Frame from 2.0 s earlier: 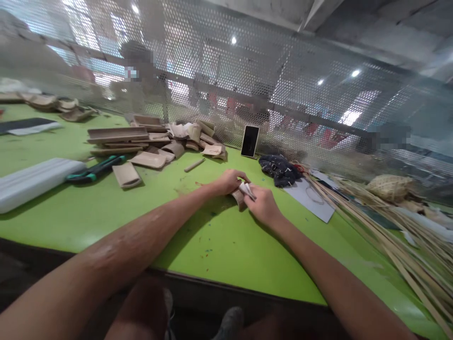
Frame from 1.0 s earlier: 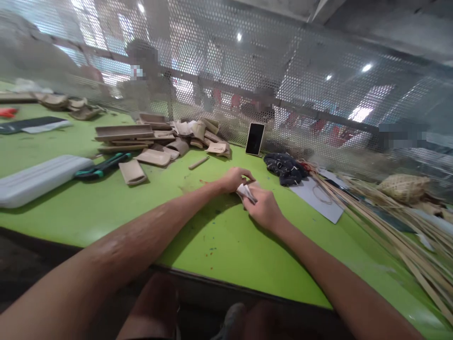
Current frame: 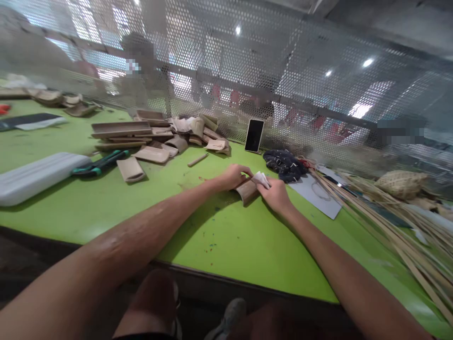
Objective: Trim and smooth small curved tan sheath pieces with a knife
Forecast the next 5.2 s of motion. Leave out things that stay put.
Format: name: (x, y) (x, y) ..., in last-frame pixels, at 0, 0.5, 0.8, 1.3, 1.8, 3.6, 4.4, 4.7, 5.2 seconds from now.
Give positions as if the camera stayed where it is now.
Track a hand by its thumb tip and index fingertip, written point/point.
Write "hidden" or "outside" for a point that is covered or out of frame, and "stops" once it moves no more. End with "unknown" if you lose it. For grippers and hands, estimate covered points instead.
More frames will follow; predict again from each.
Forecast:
small white and gray smoothing tool: (261, 179) (258, 182) (261, 181) (261, 181) (254, 186) (247, 189) (250, 188) (257, 183) (248, 189)
right hand: (256, 187)/(256, 191) (255, 189)/(260, 196) (254, 187)/(258, 193) (256, 188)/(262, 195) (252, 190)/(255, 197) (246, 193)/(247, 200) (250, 190)/(249, 195) (255, 187)/(253, 191) (246, 192)/(246, 198)

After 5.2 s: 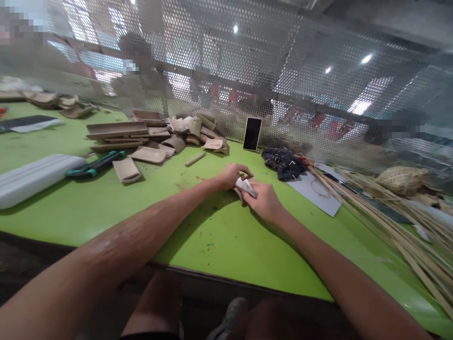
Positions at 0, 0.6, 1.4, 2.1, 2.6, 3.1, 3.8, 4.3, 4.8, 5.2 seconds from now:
small white and gray smoothing tool: (246, 187) (255, 178) (250, 185) (245, 187) (241, 191) (237, 194) (257, 178) (255, 179) (247, 189) (251, 185)
curved tan sheath piece: (241, 194) (244, 190) (242, 192) (242, 194) (248, 184) (248, 184) (246, 189) (245, 190) (247, 190) (242, 190)
right hand: (244, 190)/(244, 197) (250, 186)/(251, 192) (249, 189)/(249, 196) (245, 192)/(245, 199) (242, 194)/(245, 201) (239, 199)/(241, 205) (253, 184)/(252, 188) (252, 187)/(254, 193) (247, 192)/(251, 199) (250, 188)/(252, 194)

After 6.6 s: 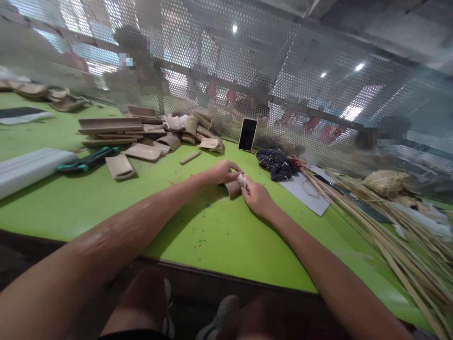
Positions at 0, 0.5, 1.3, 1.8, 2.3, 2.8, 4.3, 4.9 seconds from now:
small white and gray smoothing tool: (243, 182) (238, 189) (240, 185) (233, 189) (236, 185) (242, 179) (237, 180) (242, 179)

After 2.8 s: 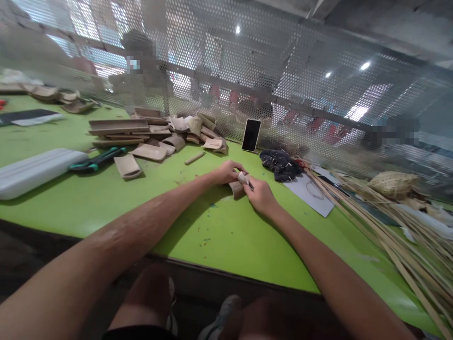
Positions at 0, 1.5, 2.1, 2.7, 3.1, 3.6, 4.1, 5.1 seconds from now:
small white and gray smoothing tool: (244, 179) (239, 180) (245, 180) (248, 182) (237, 188) (239, 188) (247, 182) (254, 180)
right hand: (241, 186)/(238, 185) (240, 187)/(234, 185) (245, 185)/(240, 184) (247, 186)/(245, 185) (241, 192)/(239, 189) (240, 192)/(239, 188) (247, 188)/(244, 183) (251, 187)/(249, 183)

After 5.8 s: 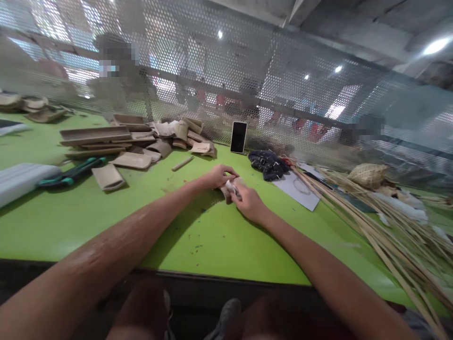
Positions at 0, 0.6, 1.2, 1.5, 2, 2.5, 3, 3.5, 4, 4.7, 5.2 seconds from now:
small white and gray smoothing tool: (232, 189) (236, 183) (244, 179) (227, 191) (237, 183) (242, 179) (240, 181) (237, 182) (230, 184) (237, 182) (244, 178)
right hand: (234, 191)/(232, 188) (237, 189)/(235, 185) (243, 185)/(241, 183) (231, 194)/(228, 190) (238, 188)/(235, 182) (239, 185)/(237, 183) (241, 186)/(238, 184) (238, 186)/(232, 181) (231, 190)/(225, 183) (239, 186)/(236, 182) (241, 184)/(239, 182)

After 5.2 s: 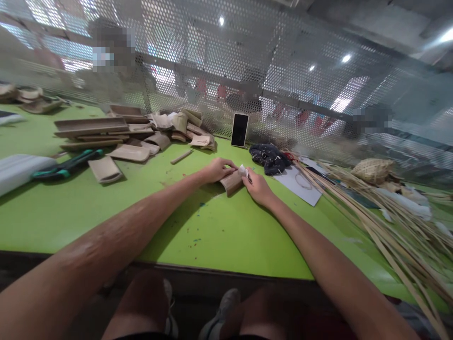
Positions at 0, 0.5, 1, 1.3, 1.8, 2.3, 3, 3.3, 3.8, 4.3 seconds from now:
small white and gray smoothing tool: (244, 173) (244, 176) (244, 176) (245, 176) (241, 179) (238, 179) (235, 181) (237, 178) stops

